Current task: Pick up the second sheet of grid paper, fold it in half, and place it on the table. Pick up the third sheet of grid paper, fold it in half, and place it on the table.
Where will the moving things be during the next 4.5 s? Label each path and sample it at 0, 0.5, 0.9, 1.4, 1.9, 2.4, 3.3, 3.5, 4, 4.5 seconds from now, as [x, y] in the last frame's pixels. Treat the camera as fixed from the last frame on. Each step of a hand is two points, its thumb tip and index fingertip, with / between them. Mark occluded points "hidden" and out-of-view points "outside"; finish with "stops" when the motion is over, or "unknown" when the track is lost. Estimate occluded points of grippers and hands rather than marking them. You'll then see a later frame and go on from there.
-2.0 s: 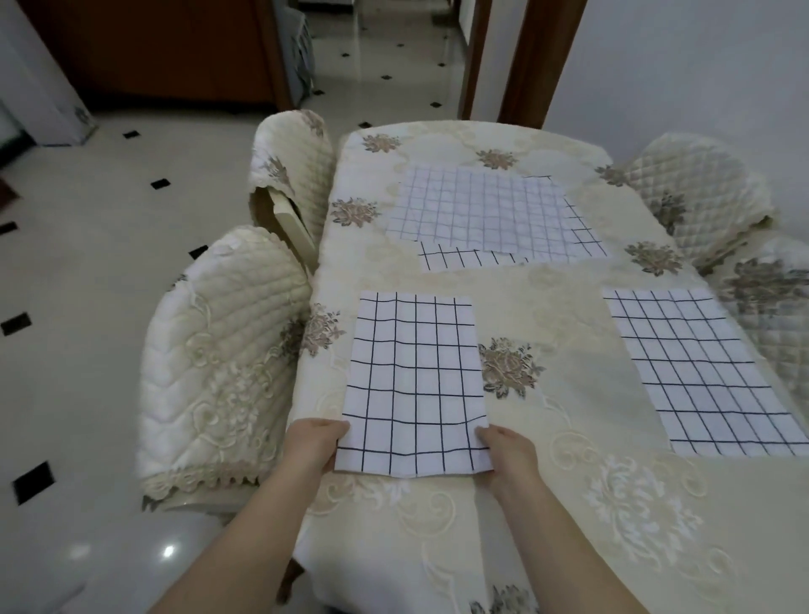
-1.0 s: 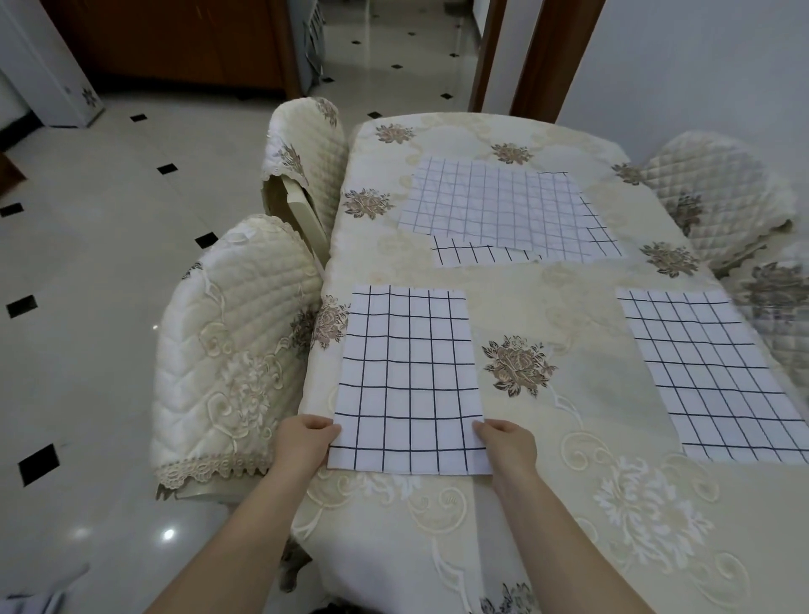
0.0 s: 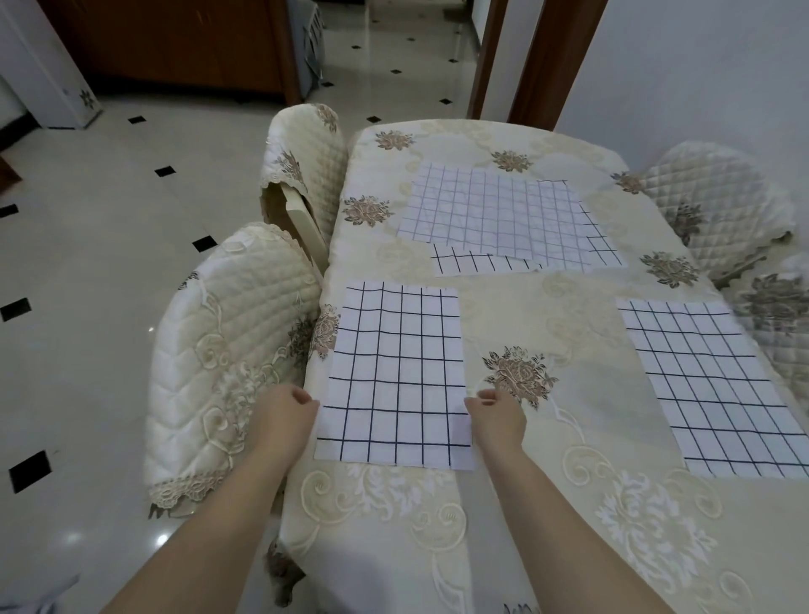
left hand: [315, 400]/[313, 404] [368, 417]/[374, 400] [370, 423]/[372, 402] [373, 343]/[375, 318] [372, 359]/[367, 334] [388, 326]/[383, 292] [365, 293]/[367, 291] [332, 327]/[343, 331] [74, 390]/[105, 377] outside
right hand: [470, 398]/[475, 396] [373, 440]/[374, 396] [429, 431]/[439, 392] [377, 352]/[374, 326] [417, 359]/[439, 322] [383, 322]/[382, 293] [443, 308]/[438, 306] [453, 342]/[444, 343] [251, 342]/[244, 347] outside

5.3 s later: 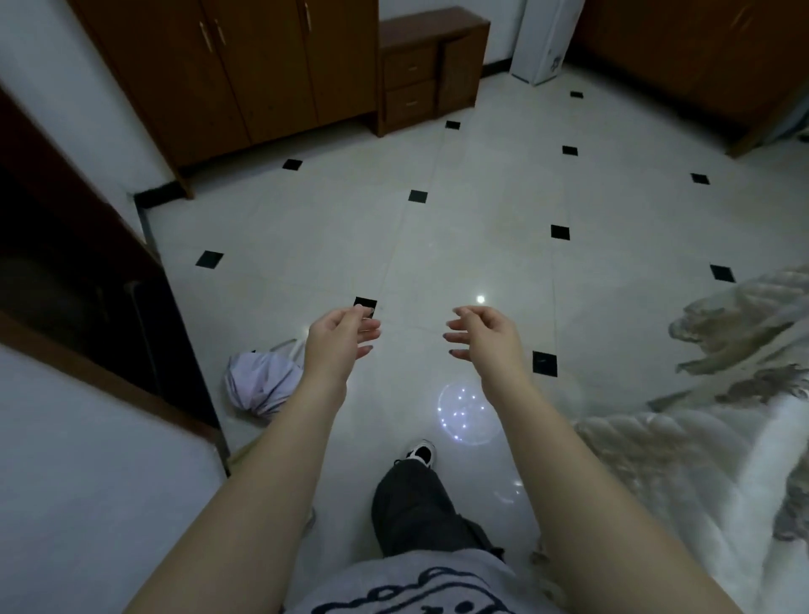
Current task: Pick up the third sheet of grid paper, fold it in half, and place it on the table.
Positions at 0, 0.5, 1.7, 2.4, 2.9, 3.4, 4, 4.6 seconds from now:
left hand: [361, 312]/[373, 314] [465, 178]/[472, 183] [680, 108]/[682, 112] outside outside outside outside outside
right hand: [465, 312]/[455, 312] [536, 198]/[524, 196] [731, 143]/[722, 142] outside outside outside outside outside

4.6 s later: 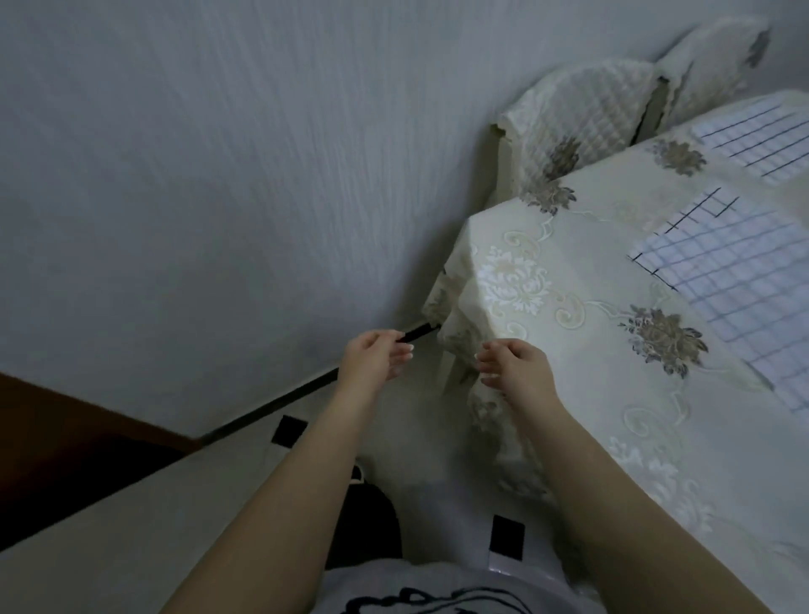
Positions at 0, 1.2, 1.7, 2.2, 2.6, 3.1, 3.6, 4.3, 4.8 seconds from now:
white grid paper sheet: [752, 291] [752, 291] [752, 291] outside [801, 271] [752, 252] [708, 222] [697, 233] [716, 213]
left hand: [395, 335]/[404, 338] [592, 199]/[602, 205] [639, 225]/[641, 225] [658, 242]/[649, 242] [638, 239]/[634, 242] [601, 225]/[598, 230] [565, 206]/[567, 210] [569, 198]/[570, 200] [615, 214]/[612, 223]
right hand: [494, 345]/[481, 350] [656, 270]/[646, 264] [670, 281]/[687, 279] [665, 277]/[695, 270] [649, 281]/[675, 270] [617, 267]/[641, 255] [592, 244]/[611, 233] [725, 358]/[762, 376] [601, 216]/[628, 216]

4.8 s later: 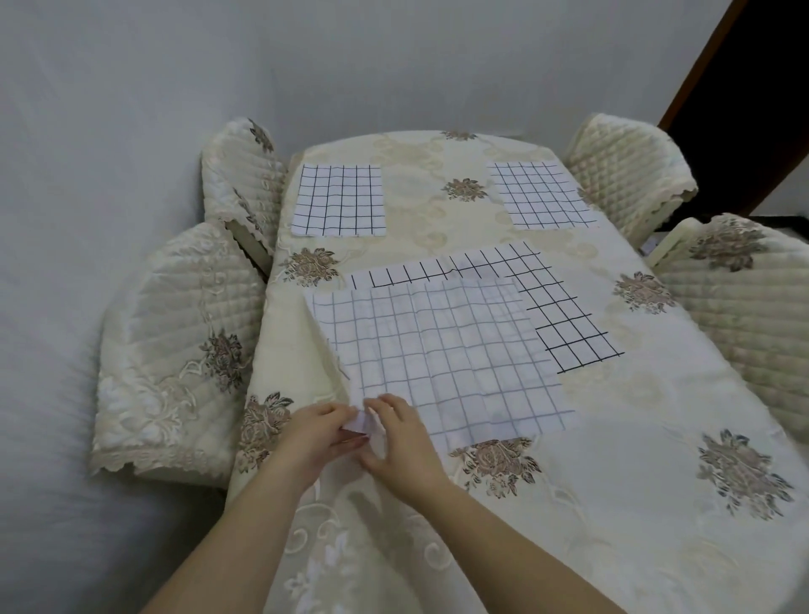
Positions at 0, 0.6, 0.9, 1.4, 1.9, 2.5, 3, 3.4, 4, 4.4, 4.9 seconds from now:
white grid paper sheet: [432, 354] [439, 350] [450, 354] [499, 373] [512, 397] [499, 453] [483, 465] [476, 466] [480, 467] stops
left hand: [355, 410]/[362, 416] [388, 389]/[395, 384] [416, 395]/[408, 400] [396, 398]/[394, 404] [392, 371]/[390, 370] [376, 403]/[382, 392] [403, 359]/[404, 362] [406, 362]/[398, 366] [422, 357]/[411, 360] [389, 357]/[389, 360] [351, 427]/[354, 420]
right hand: [355, 440]/[367, 398] [399, 388]/[394, 389] [450, 388]/[447, 395] [599, 407]/[595, 409] [674, 470]/[672, 473] [682, 530]/[677, 527] [638, 452]/[641, 463] [607, 446]/[610, 457] [612, 451]/[617, 458] [541, 404]/[548, 393] [505, 417]/[522, 396]

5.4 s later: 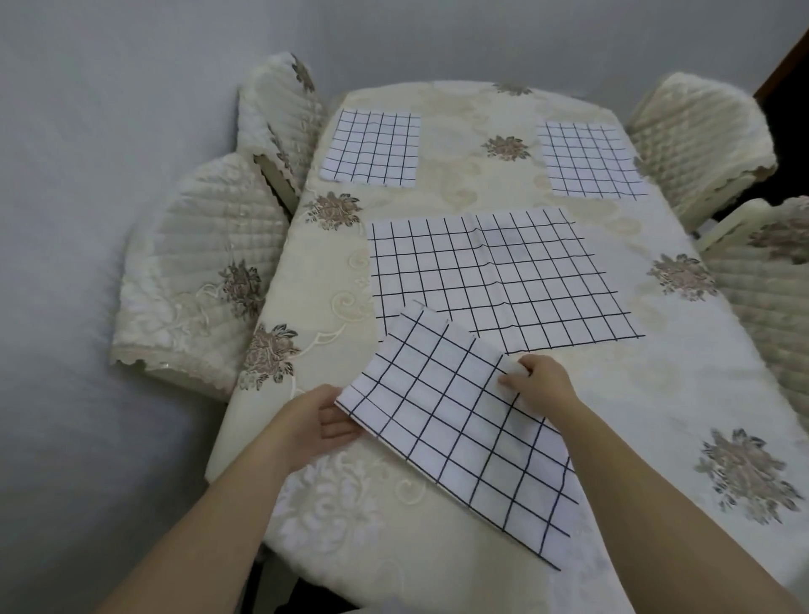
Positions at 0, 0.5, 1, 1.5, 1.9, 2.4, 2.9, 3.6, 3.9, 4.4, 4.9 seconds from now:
white grid paper sheet: [455, 418] [430, 390] [396, 365] [360, 312] [349, 293] [346, 287] stops
left hand: [344, 393]/[358, 402] [390, 400]/[391, 404] [340, 351]/[339, 351] [301, 298]/[302, 300] [293, 278]/[293, 283] [292, 274]/[289, 279] [301, 241]/[300, 236] [326, 272]/[324, 224] [329, 264]/[322, 218] [312, 337]/[314, 305] [318, 341]/[306, 307]
right hand: [502, 377]/[521, 383] [471, 353]/[486, 370] [449, 358]/[460, 373] [412, 311]/[414, 317] [400, 290]/[400, 294] [397, 282]/[400, 288] [370, 253]/[375, 247] [357, 267]/[367, 222] [374, 254]/[389, 231] [307, 325]/[311, 309] [359, 339]/[371, 309]

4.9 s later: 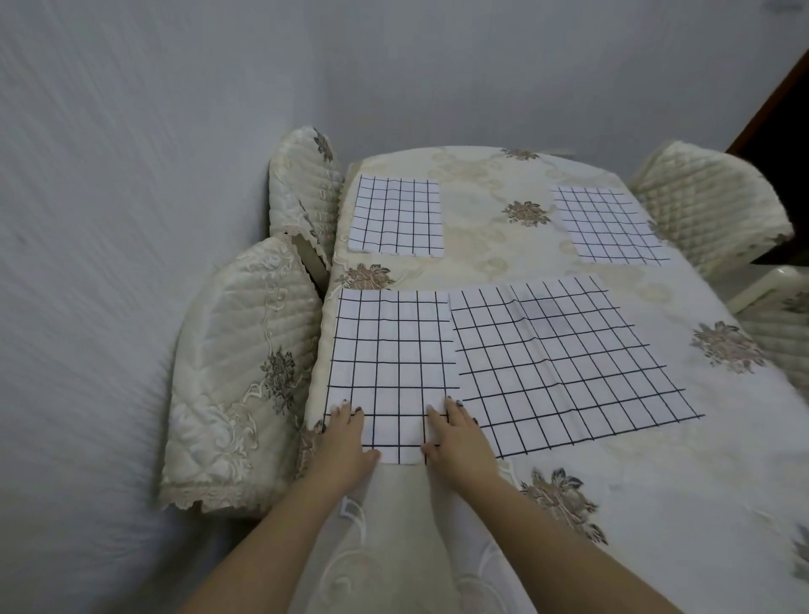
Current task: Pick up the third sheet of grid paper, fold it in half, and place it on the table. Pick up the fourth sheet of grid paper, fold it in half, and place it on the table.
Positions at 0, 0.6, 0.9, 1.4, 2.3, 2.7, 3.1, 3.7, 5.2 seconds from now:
white grid paper sheet: [541, 362] [541, 362] [541, 362] [541, 362] [541, 362] [541, 362] [541, 362] [545, 360] [689, 334]
left hand: [380, 443]/[358, 402] [454, 429]/[462, 434] [586, 489]/[595, 501] outside outside [761, 447]/[757, 448] [742, 439]/[706, 405] [721, 423]/[682, 398] [737, 219]/[748, 224]
right hand: [424, 438]/[430, 400] [537, 446]/[534, 435] [678, 561]/[670, 545] outside outside outside [765, 417]/[777, 414] [693, 401]/[689, 394] outside

